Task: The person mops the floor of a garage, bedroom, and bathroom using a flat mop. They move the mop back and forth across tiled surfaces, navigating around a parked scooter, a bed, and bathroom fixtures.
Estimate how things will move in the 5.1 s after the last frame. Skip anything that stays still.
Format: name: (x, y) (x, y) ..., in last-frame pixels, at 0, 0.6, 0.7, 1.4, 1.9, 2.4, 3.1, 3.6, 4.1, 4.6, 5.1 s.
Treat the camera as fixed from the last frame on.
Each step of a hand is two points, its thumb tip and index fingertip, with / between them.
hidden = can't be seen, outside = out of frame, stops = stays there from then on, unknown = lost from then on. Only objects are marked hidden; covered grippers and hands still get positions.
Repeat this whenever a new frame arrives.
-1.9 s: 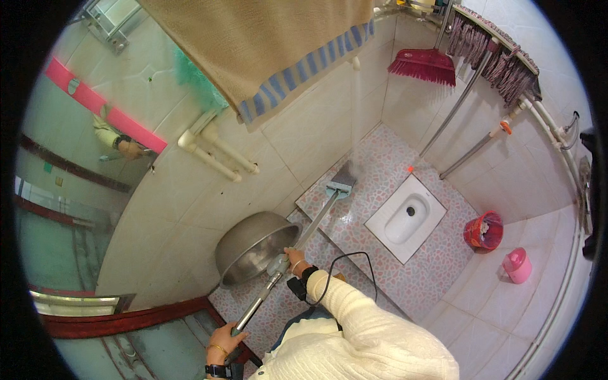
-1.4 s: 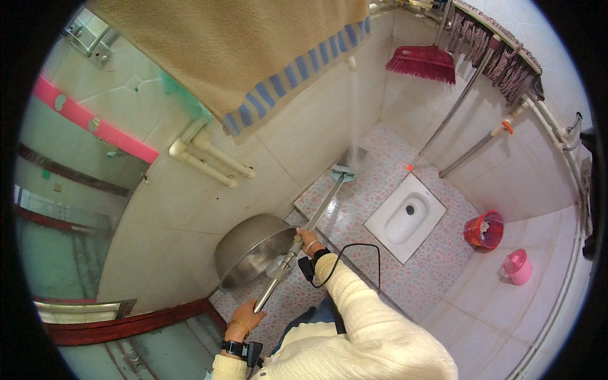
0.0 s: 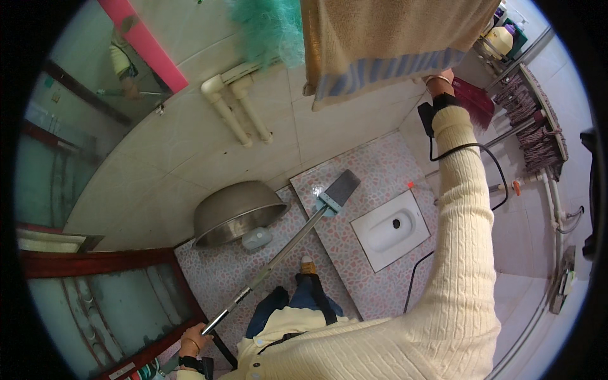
flat mop with green grip: (265, 272) (266, 273) (265, 272) (245, 315) (223, 358) outside outside outside outside outside outside
left hand: (213, 338)/(207, 332) (212, 341)/(206, 332) (211, 342)/(203, 334) (203, 378)/(194, 374) outside unknown
right hand: (421, 59)/(427, 56) (284, 246)/(283, 256) (280, 242)/(276, 251) (264, 275)/(264, 279) (243, 312)/(245, 315) (211, 331)/(211, 332) (198, 379)/outside outside outside outside outside

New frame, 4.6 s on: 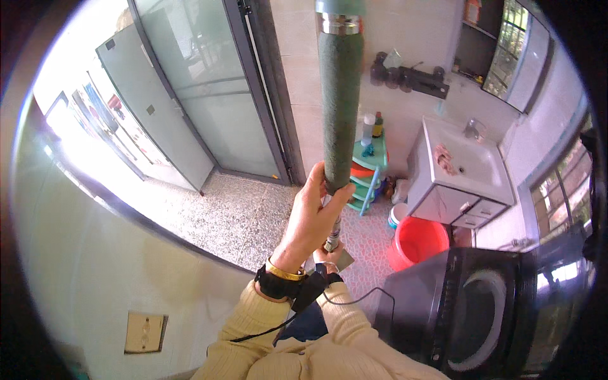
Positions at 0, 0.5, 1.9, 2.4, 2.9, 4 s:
flat mop with green grip: (333, 237) (283, 173) (152, 152) (133, 155) (112, 164) (90, 168)
left hand: (350, 188)/(338, 168) (275, 94)/(268, 97) (143, 119)/(142, 123) (126, 129)/(123, 132) (103, 145)/(101, 147) (83, 156)/(82, 157)
right hand: (339, 237)/(336, 239) (295, 188)/(292, 190) (173, 179)/(170, 180) (142, 175)/(141, 175) (121, 179)/(120, 179) (98, 176)/(98, 175)

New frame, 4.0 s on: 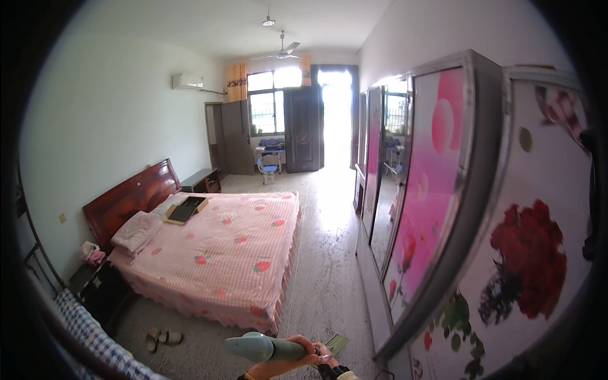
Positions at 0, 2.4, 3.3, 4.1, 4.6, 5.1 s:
flat mop with green grip: (306, 351) (314, 162) (324, 146) (335, 140) (347, 141) (355, 142)
left hand: (317, 356)/(312, 351) (313, 147)/(313, 148) (322, 137)/(322, 136) (332, 132)/(332, 132) (345, 134)/(345, 133) (354, 134)/(354, 134)
right hand: (312, 344)/(313, 346) (316, 174)/(316, 175) (326, 156)/(326, 156) (337, 148)/(337, 149) (349, 149)/(349, 149) (360, 150)/(359, 150)

